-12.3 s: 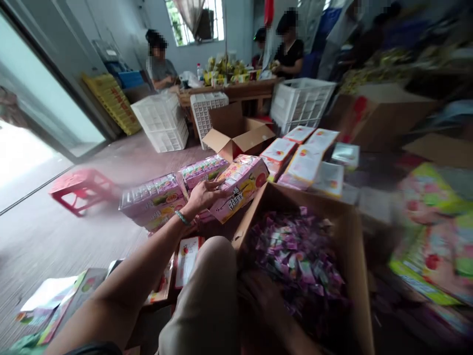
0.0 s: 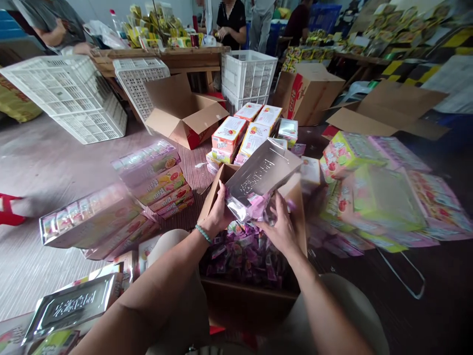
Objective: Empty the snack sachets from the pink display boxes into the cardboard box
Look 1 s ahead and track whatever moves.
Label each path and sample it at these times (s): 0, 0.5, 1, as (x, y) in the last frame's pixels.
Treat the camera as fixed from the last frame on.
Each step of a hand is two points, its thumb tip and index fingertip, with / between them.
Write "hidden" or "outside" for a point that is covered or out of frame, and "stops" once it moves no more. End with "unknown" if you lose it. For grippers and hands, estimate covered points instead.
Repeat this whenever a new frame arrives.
pink display box with clear tray: (262, 179) (287, 233) (281, 218)
left hand: (222, 181)/(242, 182) (241, 195)/(258, 207) (233, 188)/(246, 193)

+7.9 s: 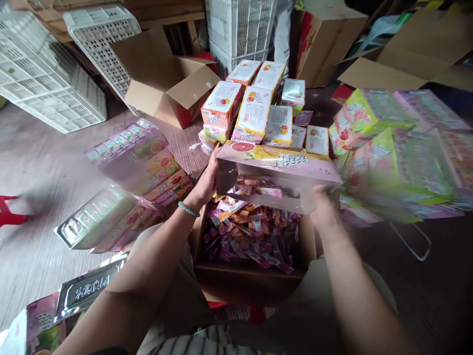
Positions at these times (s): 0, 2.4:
pink display box with clear tray: (277, 174) (46, 340)
left hand: (219, 155)/(227, 149) (65, 272)/(20, 259)
right hand: (312, 183)/(314, 168) (235, 252)/(228, 248)

